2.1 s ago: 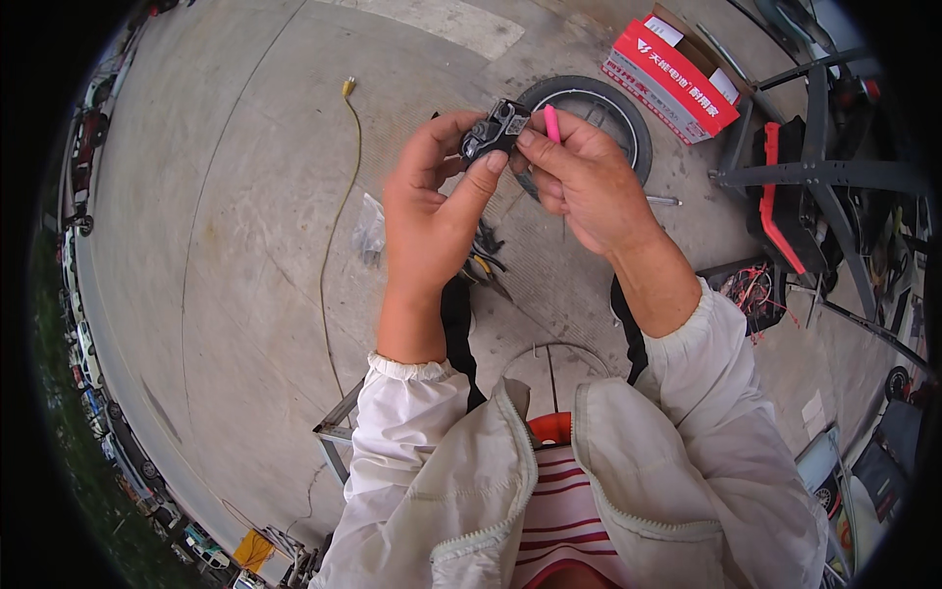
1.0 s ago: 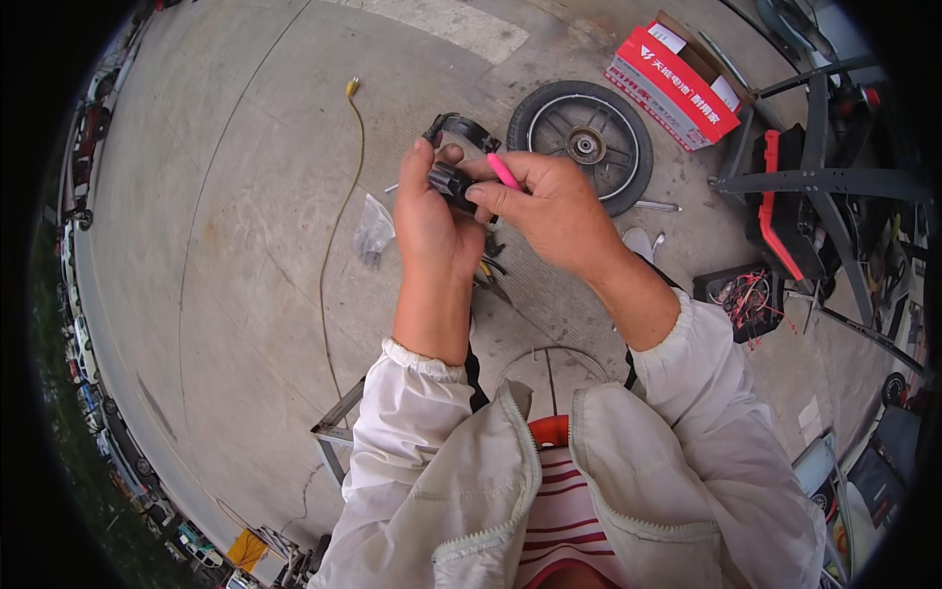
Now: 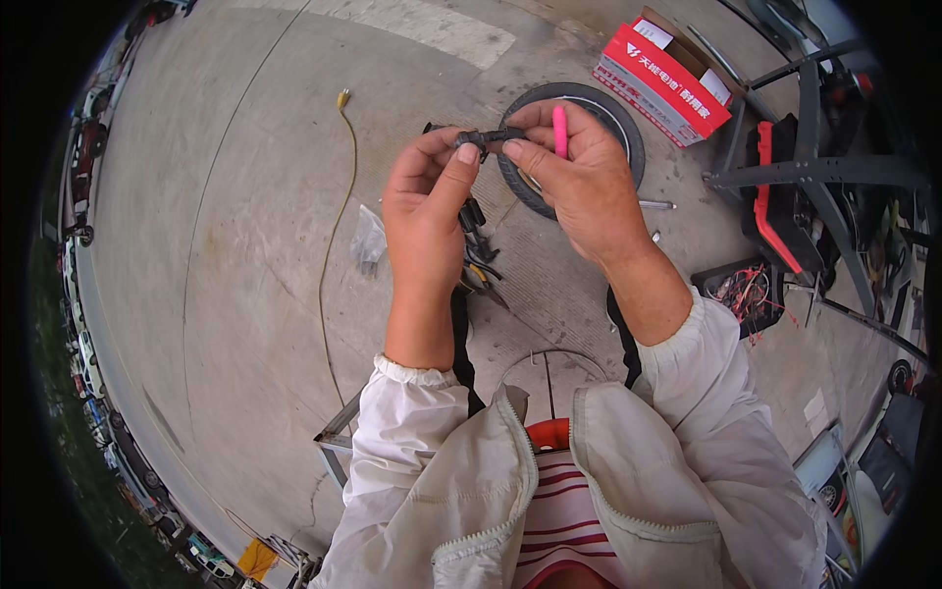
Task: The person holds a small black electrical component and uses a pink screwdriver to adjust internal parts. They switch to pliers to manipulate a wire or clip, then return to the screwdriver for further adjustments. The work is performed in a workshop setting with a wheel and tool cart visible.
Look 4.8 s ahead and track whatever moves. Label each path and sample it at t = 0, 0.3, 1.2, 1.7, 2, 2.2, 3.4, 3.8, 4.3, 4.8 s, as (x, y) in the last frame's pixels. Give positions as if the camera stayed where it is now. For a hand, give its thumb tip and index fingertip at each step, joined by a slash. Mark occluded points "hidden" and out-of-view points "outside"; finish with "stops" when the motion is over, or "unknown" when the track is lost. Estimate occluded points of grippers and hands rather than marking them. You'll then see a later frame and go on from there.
black lever bracket with QR label: (471, 215) (470, 220) (477, 224) (480, 221) (480, 223) (479, 223) (450, 201) (471, 155) (472, 156) (481, 127)
pink screwdriver: (561, 137) (549, 144) (545, 139) (549, 135) (556, 140) (551, 147) (569, 139) (568, 161) (587, 122) (575, 125)
left hand: (462, 145)/(462, 133) (475, 153)/(474, 139) (482, 157)/(479, 141) (482, 157)/(477, 144) (483, 158)/(478, 145) (484, 158)/(479, 145) (415, 153)/(453, 149) (458, 160)/(462, 130) (478, 163)/(459, 116) (403, 138)/(441, 115)
right hand: (513, 144)/(513, 129) (507, 148)/(507, 151) (511, 136)/(508, 170) (518, 128)/(514, 177) (519, 127)/(513, 174) (514, 128)/(517, 178) (538, 128)/(517, 148) (573, 101)/(531, 133) (555, 95)/(522, 99) (521, 124)/(507, 121)

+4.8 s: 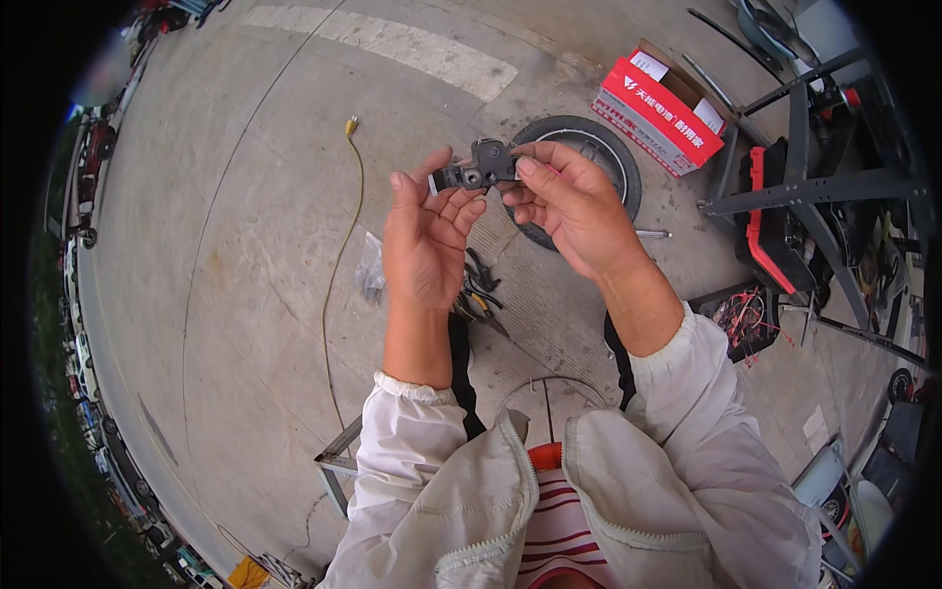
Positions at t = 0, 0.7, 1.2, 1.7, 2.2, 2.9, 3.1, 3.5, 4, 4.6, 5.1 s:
black lever bracket with QR label: (487, 165) (447, 172) (445, 175) (451, 176) (458, 182) (453, 182) (452, 181) (461, 180) (473, 183) (495, 184) (478, 192)
pink screwdriver: (573, 164) (556, 170) (547, 200) (546, 210) (535, 231) (531, 235) (528, 238) (552, 187) (562, 166) (555, 152) (554, 145)
left hand: (416, 174)/(450, 152) (430, 178)/(436, 160) (428, 178)/(431, 162) (455, 183)/(446, 157) (466, 189)/(458, 160) (464, 187)/(453, 160) (460, 187)/(450, 159) (452, 180)/(460, 161) (471, 183)/(482, 167) (484, 189)/(505, 180) (461, 183)/(489, 175)
right hand: (524, 163)/(511, 160) (556, 148)/(524, 156) (524, 185)/(509, 182) (505, 198)/(506, 189) (495, 213)/(507, 197) (497, 216)/(504, 197) (495, 214)/(502, 195) (507, 185)/(506, 183) (522, 176)/(518, 185) (521, 173)/(520, 188) (518, 168)/(513, 179)

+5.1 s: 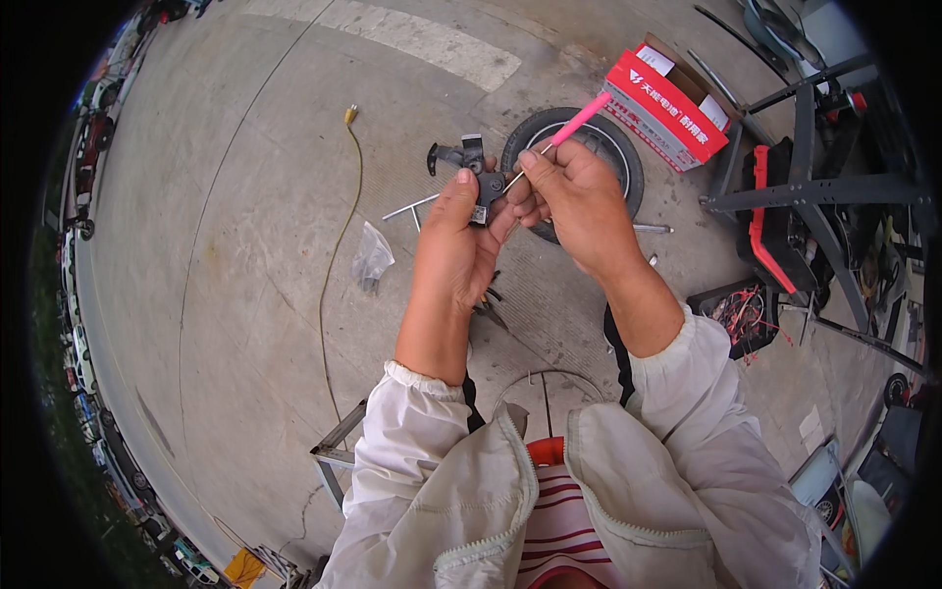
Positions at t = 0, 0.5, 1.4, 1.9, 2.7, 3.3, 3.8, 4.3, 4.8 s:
black lever bracket with QR label: (483, 181) (466, 174) (503, 178) (514, 190) (465, 172) (478, 178) (477, 177) (476, 174) (452, 171)
pink screwdriver: (562, 135) (550, 192) (581, 159) (579, 162) (540, 152) (542, 154) (545, 159) (535, 173) (536, 164)
left hand: (465, 171)/(495, 164) (443, 164)/(472, 151) (492, 176)/(510, 164) (503, 189)/(520, 181) (436, 165)/(475, 151) (445, 164)/(501, 152) (446, 167)/(505, 150) (454, 166)/(479, 147) (427, 169)/(458, 152)
right hand: (525, 157)/(519, 169) (504, 187)/(511, 175) (538, 181)/(535, 187) (540, 195)/(541, 205) (521, 168)/(503, 156) (503, 182)/(492, 168) (506, 179)/(496, 172) (503, 184)/(500, 165) (510, 179)/(512, 158)

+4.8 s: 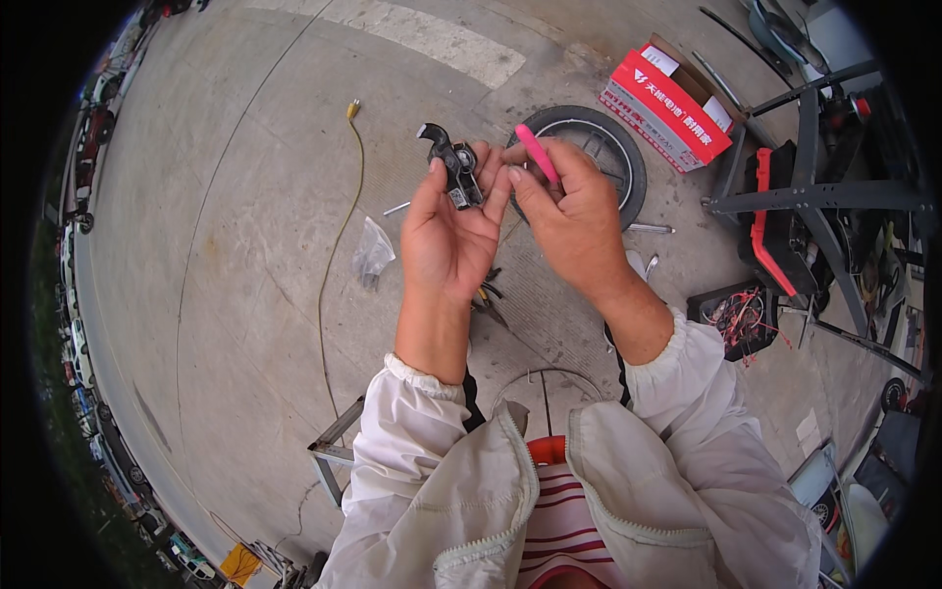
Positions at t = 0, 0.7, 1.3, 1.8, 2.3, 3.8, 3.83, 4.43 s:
black lever bracket with QR label: (456, 166) (463, 164) (484, 168) (481, 163) (483, 164) (440, 168) (441, 167) (432, 173)
pink screwdriver: (542, 161) (504, 192) (556, 149) (544, 149) (538, 153) (547, 135) (541, 137) (448, 230)
left hand: (431, 164)/(463, 147) (438, 161)/(468, 145) (482, 170)/(485, 158) (493, 173)/(484, 159) (495, 171)/(486, 159) (428, 159)/(437, 153) (426, 159)/(437, 153) (421, 168)/(431, 156)
right hand: (516, 175)/(518, 154) (501, 197)/(505, 185) (519, 166)/(514, 163) (515, 170)/(514, 164) (515, 172)/(519, 163) (538, 159)/(531, 155) (538, 161)/(528, 158) (472, 222)/(480, 242)

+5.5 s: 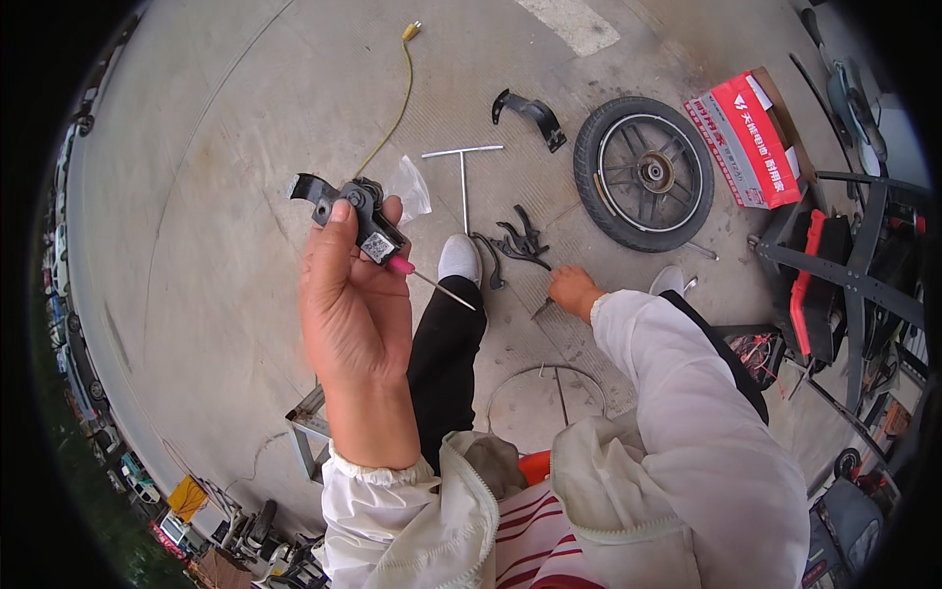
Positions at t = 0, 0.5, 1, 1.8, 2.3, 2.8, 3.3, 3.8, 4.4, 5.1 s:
black lever bracket with QR label: (358, 211) (447, 173) (457, 114) (544, 110) (532, 107) (532, 118) (548, 126) (566, 125) (561, 125) (551, 131)
pink screwdriver: (409, 269) (482, 263) (498, 177) (542, 175) (568, 174) (421, 138) (433, 134) (455, 133) (447, 134) (553, 219)
yellow-handled needle-nose pliers: (546, 305) (670, 320) (658, 296) (753, 332) (754, 324) (751, 332) (763, 343) (765, 342) (746, 335) (771, 341)
left hand: (329, 212)/(346, 196) (433, 163)/(442, 133) (470, 117)/(455, 86) (574, 134)/(536, 87) (562, 135)/(526, 84) (549, 147)/(518, 94) (561, 154)/(539, 102) (564, 157)/(556, 101) (560, 160)/(548, 102) (553, 127)/(555, 115)
right hand: (557, 293)/(557, 289) (672, 310)/(637, 296) (638, 291)/(594, 284) (690, 317)/(636, 310) (690, 314)/(635, 307) (693, 310)/(637, 307) (701, 300)/(659, 321) (702, 295)/(667, 322) (683, 287)/(654, 320) (712, 288)/(666, 327)

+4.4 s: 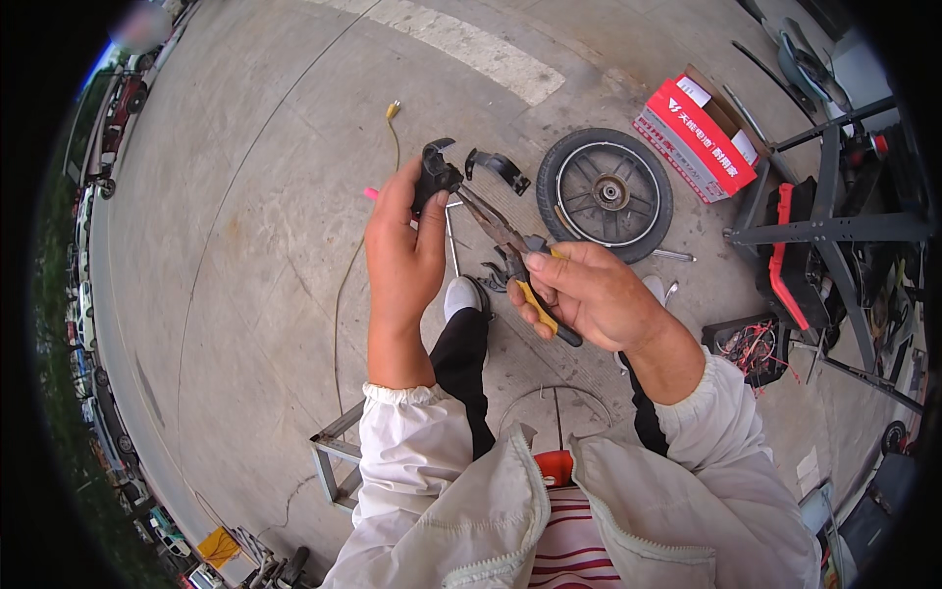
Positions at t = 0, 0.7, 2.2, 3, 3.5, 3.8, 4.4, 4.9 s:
black lever bracket with QR label: (437, 174) (437, 179) (448, 176) (451, 176) (438, 176) (421, 183) (428, 184) (440, 175)
pink screwdriver: (372, 194) (451, 233) (463, 230) (463, 229) (460, 227) (457, 238) (461, 237) (463, 229)
yellow-handled needle-nose pliers: (524, 252) (539, 247) (525, 264) (528, 262) (523, 267) (544, 239) (539, 246) (525, 255)
left hand: (441, 194)/(426, 162) (432, 176)/(442, 168) (431, 174)/(453, 153) (438, 182)/(450, 152) (419, 177)/(443, 151) (400, 182)/(447, 148) (404, 179)/(448, 148) (424, 171)/(441, 149)
right hand: (537, 253)/(530, 285) (560, 248)/(533, 285) (554, 262)/(516, 297) (557, 254)/(538, 303) (553, 264)/(523, 314) (575, 233)/(538, 281) (558, 254)/(530, 289) (532, 290)/(510, 294)

